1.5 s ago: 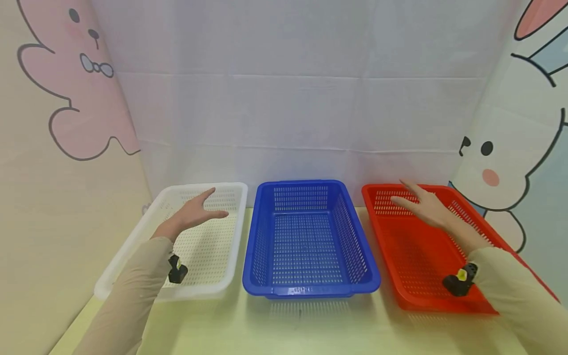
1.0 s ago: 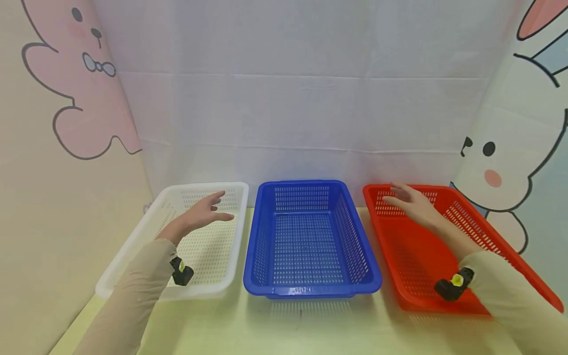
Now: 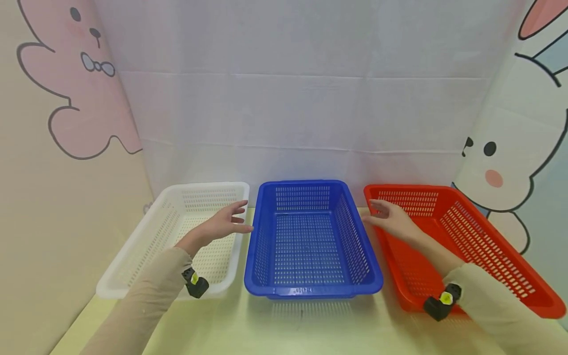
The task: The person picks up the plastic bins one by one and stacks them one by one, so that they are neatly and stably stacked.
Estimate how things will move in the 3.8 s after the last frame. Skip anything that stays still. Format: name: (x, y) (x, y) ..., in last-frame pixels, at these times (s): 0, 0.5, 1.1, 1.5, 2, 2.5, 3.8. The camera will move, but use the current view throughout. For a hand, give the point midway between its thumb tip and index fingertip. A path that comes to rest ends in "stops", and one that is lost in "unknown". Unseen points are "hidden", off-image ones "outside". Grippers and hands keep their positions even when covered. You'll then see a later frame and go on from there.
blue plastic basket: (308, 240) (308, 240) (308, 240) (309, 240) (308, 239) (306, 232) (268, 199)
left hand: (248, 214) (252, 217) (258, 222) (261, 230) (257, 236) (251, 223) (203, 185)
right hand: (366, 210) (358, 216) (350, 221) (355, 227) (358, 228) (359, 218) (328, 187)

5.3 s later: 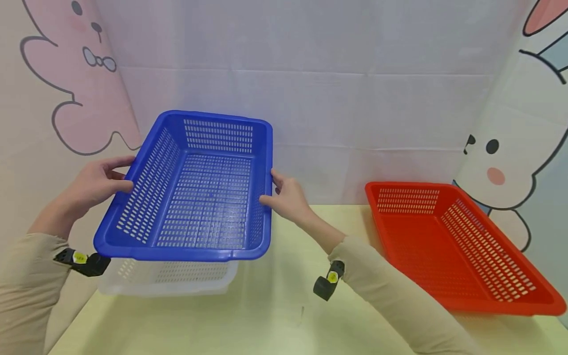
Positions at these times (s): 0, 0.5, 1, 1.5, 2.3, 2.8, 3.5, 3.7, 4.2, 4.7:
blue plastic basket: (199, 189) (186, 197) (179, 203) (182, 222) (187, 233) stops
left hand: (133, 171) (122, 176) (115, 186) (122, 208) (129, 224) (131, 225) (126, 223) (113, 223) (124, 229) (133, 232)
right hand: (265, 182) (253, 189) (245, 196) (245, 204) (244, 212) (243, 212) (243, 212) (247, 207) (243, 215) (240, 219)

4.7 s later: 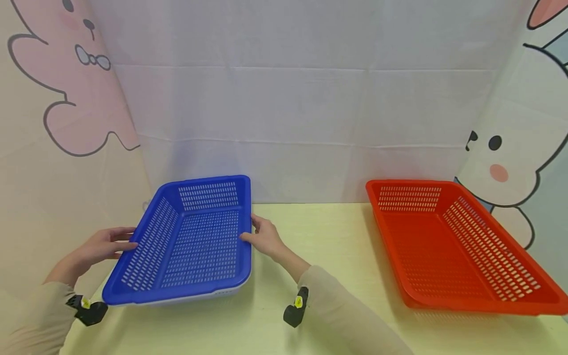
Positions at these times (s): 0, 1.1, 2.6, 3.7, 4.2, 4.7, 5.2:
blue plastic basket: (190, 241) (202, 238) (218, 235) (232, 233) (237, 232) (243, 231) (246, 231)
white plastic basket: (182, 300) (195, 297) (211, 294) (224, 291) (230, 289) (234, 289) (237, 289)
left hand: (135, 238) (149, 233) (166, 231) (180, 227) (186, 225) (191, 224) (194, 224)
right hand: (242, 223) (254, 222) (269, 222) (282, 223) (287, 222) (292, 222) (295, 222)

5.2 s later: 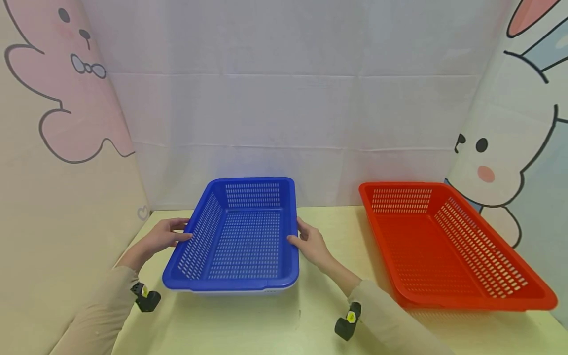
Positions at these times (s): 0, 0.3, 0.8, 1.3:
left hand: (190, 228) (190, 229) (196, 211) (248, 214)
right hand: (291, 225) (291, 225) (294, 226) (315, 224)

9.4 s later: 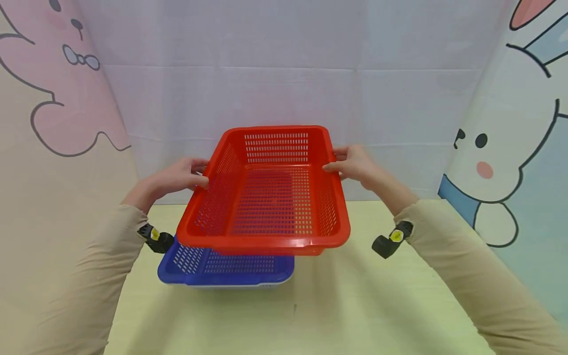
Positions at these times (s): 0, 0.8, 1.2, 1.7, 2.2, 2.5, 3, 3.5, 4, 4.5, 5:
red plastic basket: (270, 190) (241, 200) (236, 206) (235, 210) (236, 214) (236, 215) (235, 220) stops
left hand: (212, 177) (184, 184) (180, 191) (182, 195) (184, 199) (185, 201) (185, 206) (186, 208) stops
right hand: (323, 161) (295, 172) (290, 179) (287, 185) (287, 192) (287, 191) (287, 192) (286, 195) (287, 195) (287, 195) (284, 201)

